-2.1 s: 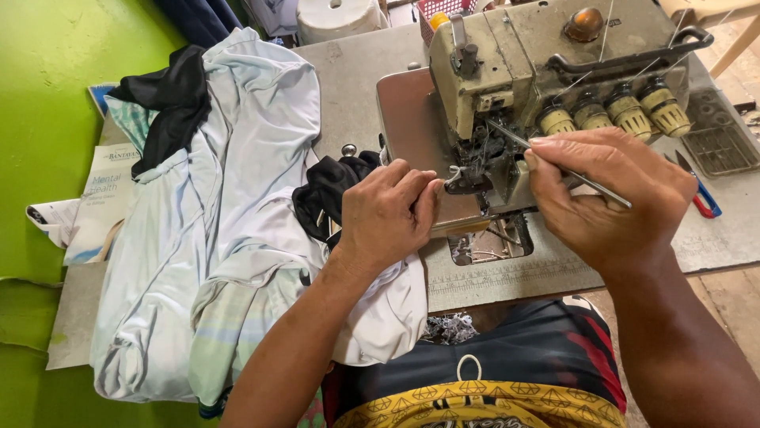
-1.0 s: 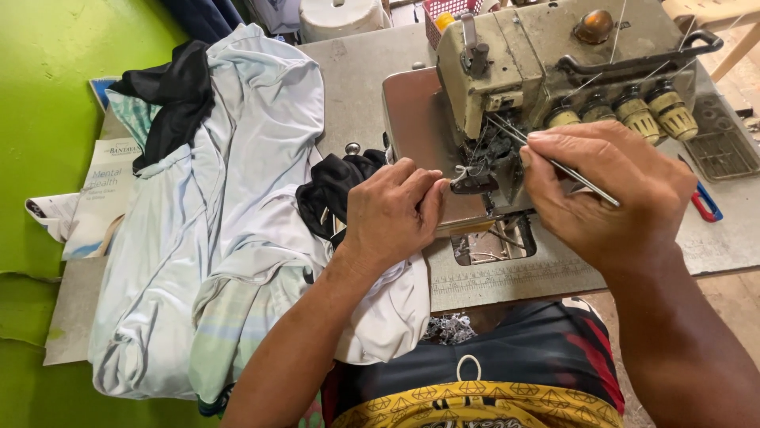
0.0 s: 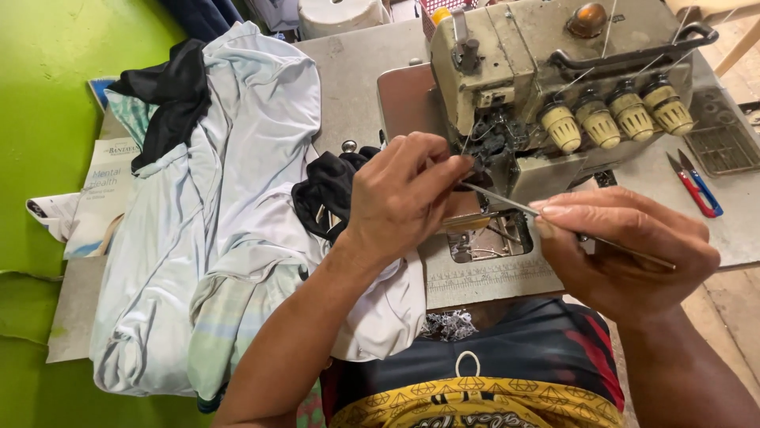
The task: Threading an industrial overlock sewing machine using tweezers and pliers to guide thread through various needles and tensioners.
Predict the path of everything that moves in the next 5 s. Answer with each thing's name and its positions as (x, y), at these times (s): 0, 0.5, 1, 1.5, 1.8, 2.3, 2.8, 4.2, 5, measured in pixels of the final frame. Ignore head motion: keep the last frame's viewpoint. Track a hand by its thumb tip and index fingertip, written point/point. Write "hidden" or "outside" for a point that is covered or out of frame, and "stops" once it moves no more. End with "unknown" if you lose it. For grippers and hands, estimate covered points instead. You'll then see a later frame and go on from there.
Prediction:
metal tweezers: (564, 226) (575, 205) (591, 216) (594, 259) (616, 283) (612, 280) (626, 300) (657, 262) (642, 284)
white sewing thread: (471, 140) (482, 179) (485, 180) (491, 189) (475, 157) (482, 150) (478, 161) (498, 178) (512, 198)
left hand: (471, 164)/(451, 164) (478, 223)/(485, 226) (481, 227)/(488, 221) (498, 243)/(522, 242) (431, 157)/(451, 155) (475, 144)/(466, 148) (520, 246)/(510, 228) (545, 253)/(548, 248) (483, 237)/(490, 234)
right hand: (536, 220)/(551, 213) (555, 198)/(566, 194) (609, 239)/(602, 213) (626, 272)/(615, 253) (675, 253)/(633, 272) (638, 272)/(614, 270) (659, 298)/(628, 287) (639, 289)/(625, 254) (556, 279)/(552, 269)

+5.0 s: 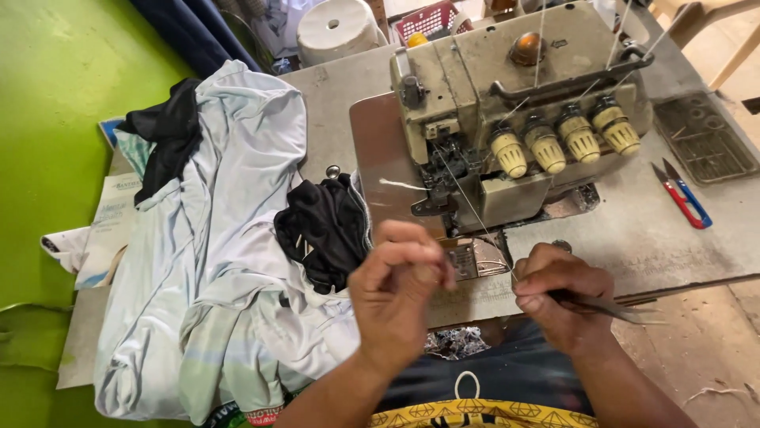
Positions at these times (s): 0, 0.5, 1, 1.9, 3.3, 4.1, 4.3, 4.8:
metal tweezers: (600, 307) (704, 350) (514, 314) (695, 192) (732, 157) stops
red and blue thread snips: (683, 196) (683, 196) (683, 196) (683, 196) (626, 260) (547, 280) (543, 274) (566, 279)
white sewing thread: (477, 219) (448, 205) (444, 213) (451, 218) (457, 208) (458, 205) (464, 207) (473, 209)
left hand: (433, 264)/(439, 261) (497, 292)/(498, 290) (439, 261)/(443, 251) (480, 277)/(492, 277) (496, 255)/(505, 251) (511, 262)/(522, 264) (521, 268)/(527, 265) (524, 259)/(533, 258)
right hand: (523, 300)/(519, 290) (622, 355)/(616, 341) (539, 339)/(511, 335) (711, 216)/(703, 196) (638, 243)/(624, 247) (529, 288)/(527, 283) (533, 280)/(525, 286) (554, 281)/(540, 279)

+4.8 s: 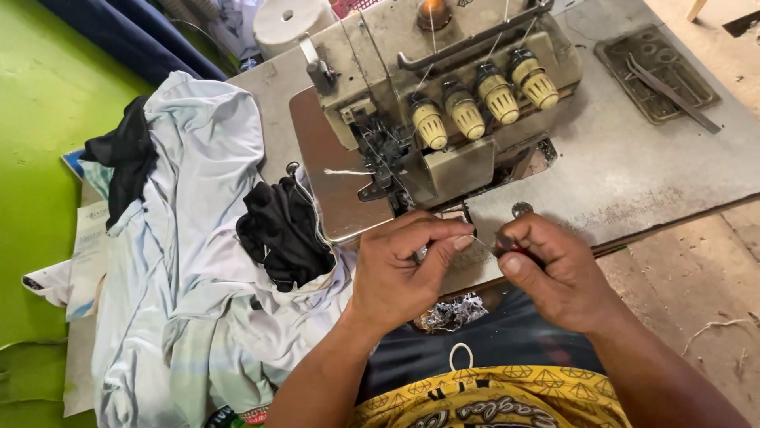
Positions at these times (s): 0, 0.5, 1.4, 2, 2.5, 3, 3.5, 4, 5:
metal tweezers: (672, 95) (672, 95) (672, 95) (672, 95) (670, 89) (598, 161) (417, 343) (441, 340) (489, 344)
red and blue thread snips: (508, 250) (494, 246) (489, 247) (576, 155) (612, 146) stops
white sewing thread: (406, 193) (403, 191) (403, 191) (402, 191) (399, 197) (389, 190) (395, 193) (393, 196) (413, 193)
left hand: (464, 236)/(472, 234) (461, 239)/(473, 237) (459, 248)/(479, 245) (458, 243)/(467, 240) (480, 268)/(488, 272) (438, 246)/(445, 241) (415, 248)/(423, 237) (405, 274)/(417, 258) (432, 292)/(432, 279)
right hand: (509, 251)/(498, 251) (492, 254)/(482, 248) (491, 243)/(479, 249) (563, 164)/(576, 134) (684, 94)/(690, 98) unknown

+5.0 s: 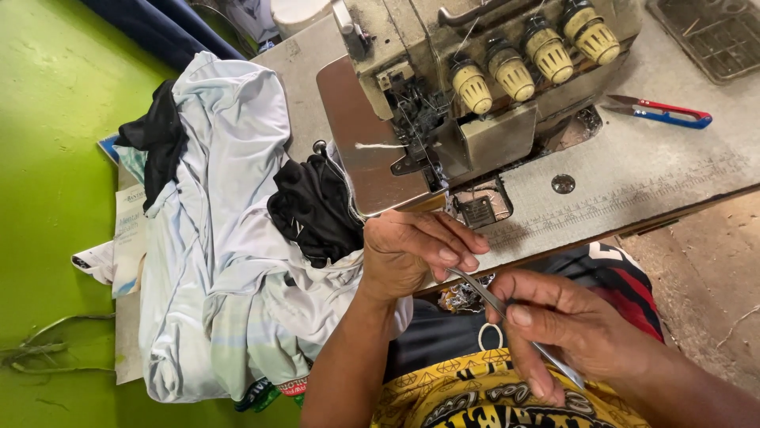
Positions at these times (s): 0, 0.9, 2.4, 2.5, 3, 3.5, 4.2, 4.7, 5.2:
metal tweezers: (515, 323) (424, 167) (397, 155) (397, 155) (405, 150) (406, 146) (402, 148) (404, 146) (408, 146)
white sewing thread: (433, 170) (435, 133) (429, 170) (430, 170) (433, 168) stops
left hand: (454, 272)/(453, 258) (394, 174)/(396, 161) (414, 173)/(415, 117) (413, 173)/(416, 117) (412, 172)/(414, 115) stops
right hand: (510, 315)/(489, 325) (454, 183)/(450, 170) (444, 157)/(445, 154) (446, 157)/(445, 153) (449, 156)/(448, 148) (450, 153)/(447, 144) (447, 152)/(448, 142) (450, 151)/(448, 138) (454, 150)/(452, 134)

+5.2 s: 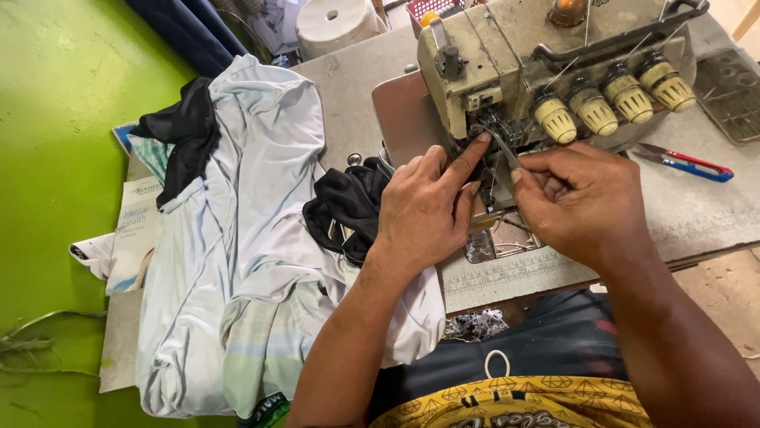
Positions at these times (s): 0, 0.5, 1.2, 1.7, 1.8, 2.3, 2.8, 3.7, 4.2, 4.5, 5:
metal tweezers: (514, 163) (516, 162) (514, 162) (512, 163) (511, 163) (512, 168) (532, 181) (507, 145) (517, 141) (534, 206) (550, 198)
white sewing thread: (494, 188) (494, 187) (492, 187) (493, 187) (492, 187) (491, 188) (491, 185) (489, 174) (486, 172) (483, 162) (487, 154)
left hand: (471, 187)/(483, 135) (473, 187)/(484, 134) (473, 186)/(483, 136) (473, 184)/(483, 137) (473, 185)/(483, 137) (473, 185)/(482, 140) (473, 184)/(482, 137) (469, 185)/(480, 141) (467, 183)/(477, 144) (471, 182)/(462, 160) (451, 175)/(454, 164)
right hand: (518, 175)/(517, 160) (520, 174)/(517, 158) (517, 175)/(514, 157) (513, 174)/(509, 158) (514, 172)/(509, 157) (513, 181)/(513, 163) (531, 188)/(531, 168) (523, 165)/(529, 137) (535, 172)/(533, 136) (557, 221)/(548, 205) (553, 218)/(548, 203)

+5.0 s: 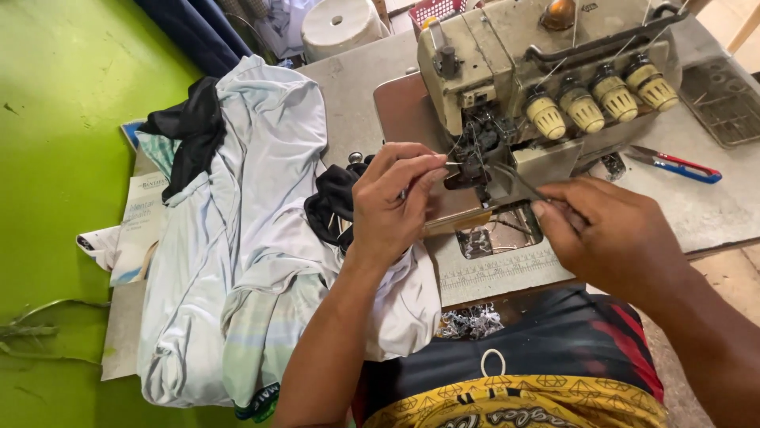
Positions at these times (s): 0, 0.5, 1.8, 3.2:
metal tweezers: (537, 194) (526, 201) (516, 207) (503, 153)
white sewing thread: (479, 152) (476, 164) (421, 183) (433, 191)
left hand: (442, 169)/(444, 159) (456, 162)/(460, 156) (356, 210)/(363, 210) (377, 208)/(384, 207)
right hand: (539, 212)/(535, 198) (537, 203)/(527, 209) (495, 206)/(471, 189) (502, 175)/(507, 150)

